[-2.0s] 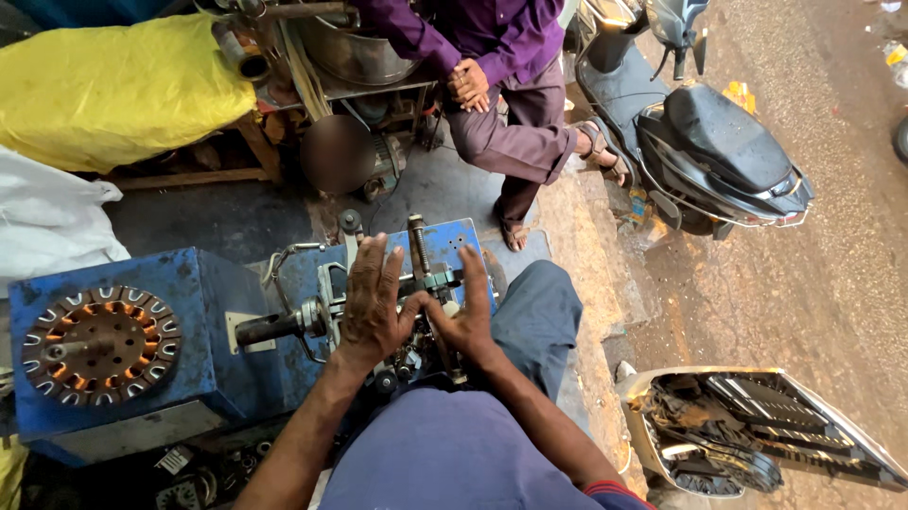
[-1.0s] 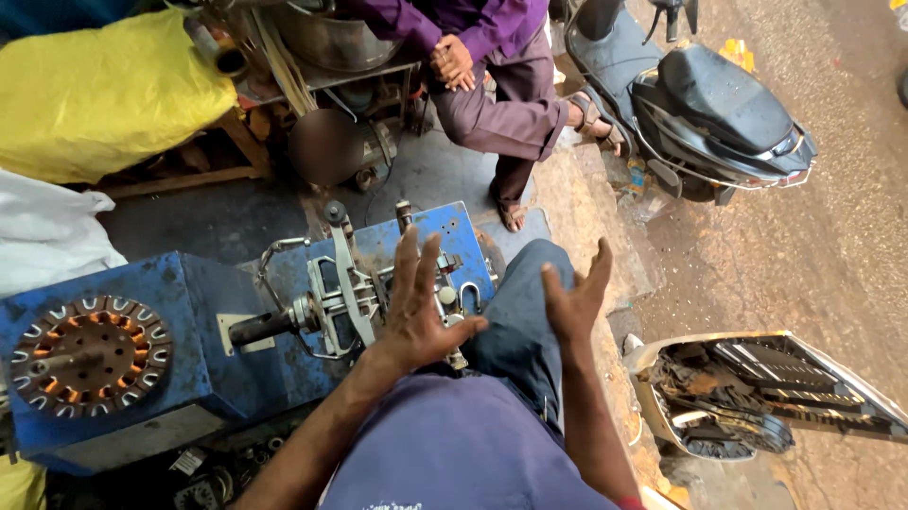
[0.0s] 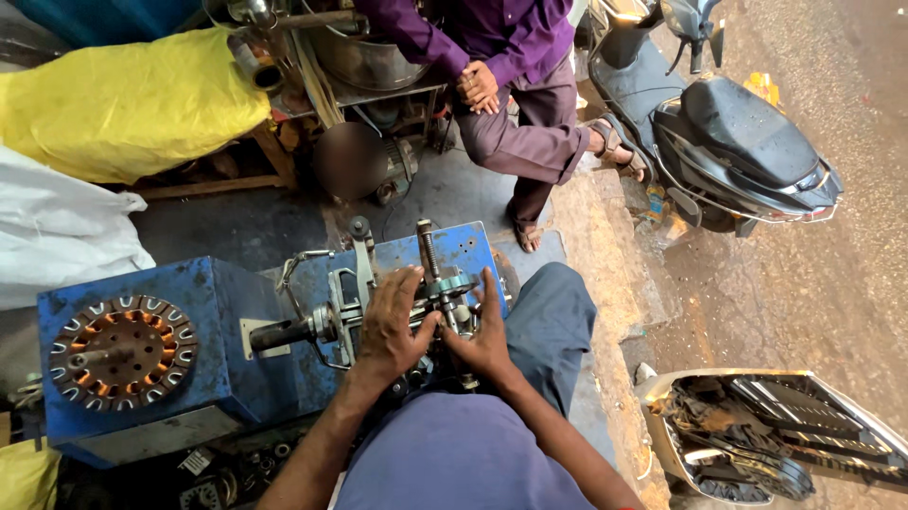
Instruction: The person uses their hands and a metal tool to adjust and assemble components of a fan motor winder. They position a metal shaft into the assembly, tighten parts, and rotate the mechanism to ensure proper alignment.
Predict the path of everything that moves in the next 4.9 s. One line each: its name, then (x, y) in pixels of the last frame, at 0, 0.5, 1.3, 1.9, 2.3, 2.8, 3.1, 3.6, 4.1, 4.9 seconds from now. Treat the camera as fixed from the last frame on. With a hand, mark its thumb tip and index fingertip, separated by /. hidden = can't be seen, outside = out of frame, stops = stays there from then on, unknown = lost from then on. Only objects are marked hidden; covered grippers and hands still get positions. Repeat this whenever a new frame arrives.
metal shaft with green-edged stator disc: (437, 286) (437, 286) (437, 286) (439, 286) (436, 289) (436, 287) (436, 287) (441, 288) (442, 283) (461, 289)
left hand: (435, 316)/(417, 266) (374, 212)/(368, 208) (345, 195)/(329, 189) (432, 302)/(425, 282) (429, 301)/(420, 285) (430, 300)/(419, 282) (429, 298)/(420, 281) (430, 299)/(421, 281) (434, 299)/(425, 282) (452, 301)/(445, 284)
right hand: (446, 330)/(491, 272) (454, 332)/(479, 272) (453, 330)/(482, 275) (450, 330)/(475, 271) (446, 331)/(473, 274) (445, 336)/(481, 272) (445, 334)/(474, 277) (450, 340)/(483, 279) (450, 331)/(472, 276) (463, 338)/(498, 287)

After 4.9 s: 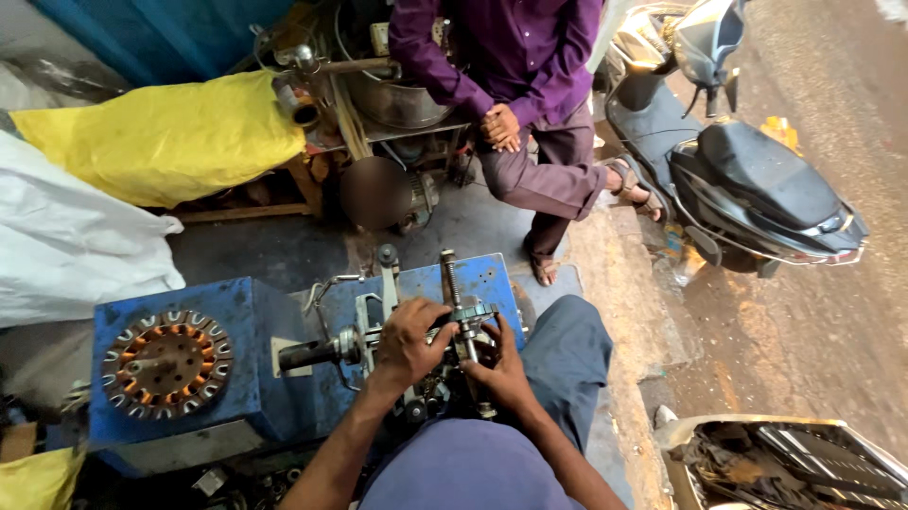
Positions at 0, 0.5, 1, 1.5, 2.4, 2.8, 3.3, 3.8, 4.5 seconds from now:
right hand: (465, 362)/(499, 310) (458, 355)/(461, 302) (457, 366)/(494, 301) (465, 363)/(488, 305) (461, 367)/(494, 306) (463, 364)/(479, 306) (464, 369)/(494, 306) (460, 364)/(479, 303) (459, 365)/(478, 305)

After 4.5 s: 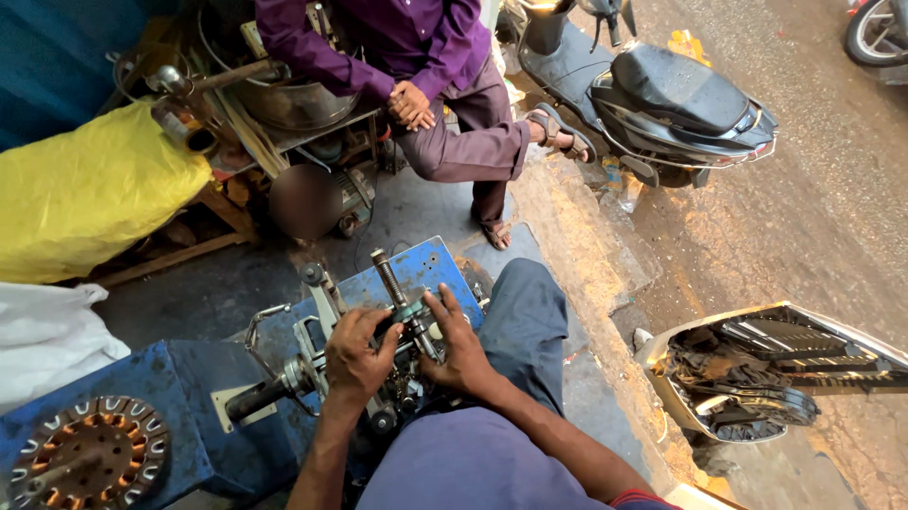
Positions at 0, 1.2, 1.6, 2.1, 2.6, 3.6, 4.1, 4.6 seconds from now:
right hand: (426, 359)/(431, 295) (422, 359)/(447, 286) (417, 354)/(419, 294) (410, 357)/(420, 294) (422, 356)/(442, 288) (421, 358)/(417, 305) (423, 358)/(449, 292) (426, 360)/(435, 295)

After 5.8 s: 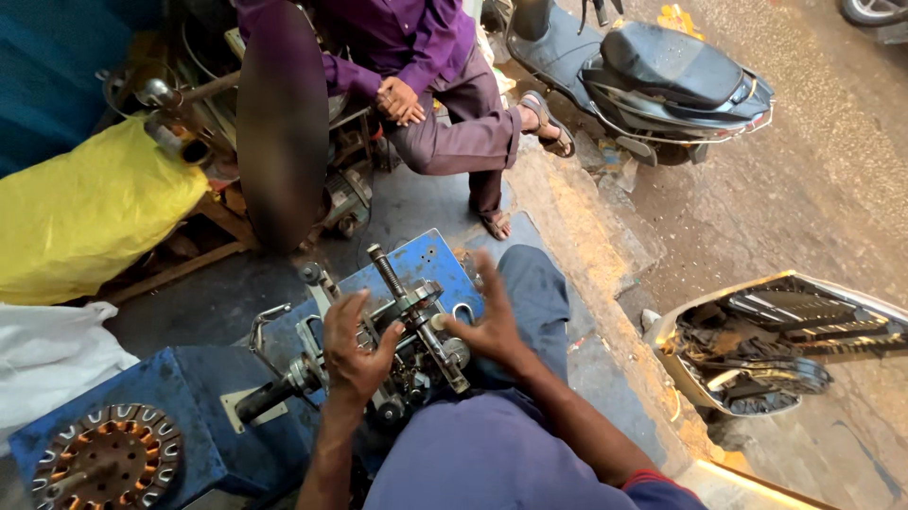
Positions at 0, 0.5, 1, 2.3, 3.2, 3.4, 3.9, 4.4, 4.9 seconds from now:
metal shaft with green-edged stator disc: (406, 305) (376, 323) (376, 323) (411, 306) stops
left hand: (399, 323)/(364, 291) (311, 486)/outside (360, 492)/outside (410, 328)/(396, 306) stops
right hand: (445, 321)/(484, 256) (616, 355)/(780, 272) (552, 372)/(696, 303) (430, 352)/(427, 291) (434, 357)/(440, 289) (431, 351)/(449, 282) (432, 352)/(448, 285) (429, 352)/(444, 283) (428, 347)/(414, 299)

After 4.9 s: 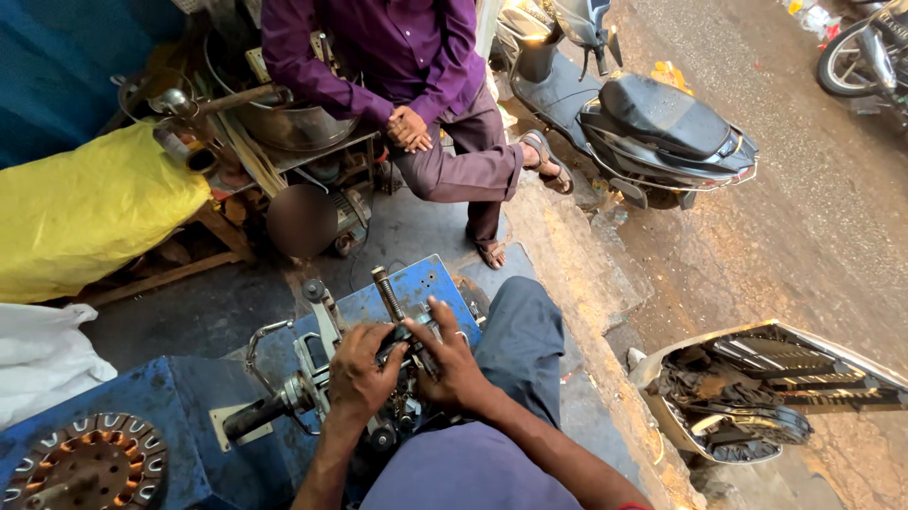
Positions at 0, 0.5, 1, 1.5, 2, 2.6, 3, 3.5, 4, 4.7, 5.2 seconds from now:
right hand: (419, 370)/(410, 320) (409, 373)/(414, 310) (415, 361)/(443, 296) (416, 365)/(442, 298) (411, 371)/(421, 308) (417, 371)/(441, 300) (417, 372)/(422, 311) (415, 374)/(423, 317) (415, 373)/(436, 309) (417, 371)/(431, 310) (418, 370)/(437, 305)

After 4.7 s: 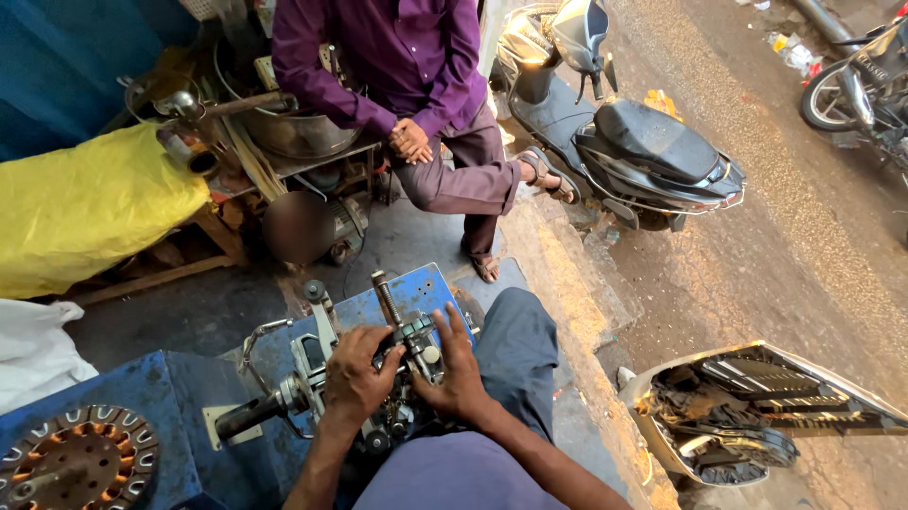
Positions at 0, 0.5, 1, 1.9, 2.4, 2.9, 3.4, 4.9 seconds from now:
right hand: (417, 374)/(435, 314) (418, 373)/(440, 310) (489, 326)/(498, 292) (429, 370)/(464, 296) (413, 378)/(443, 314) (421, 379)/(431, 316) (417, 377)/(436, 309) (458, 363)/(534, 294)

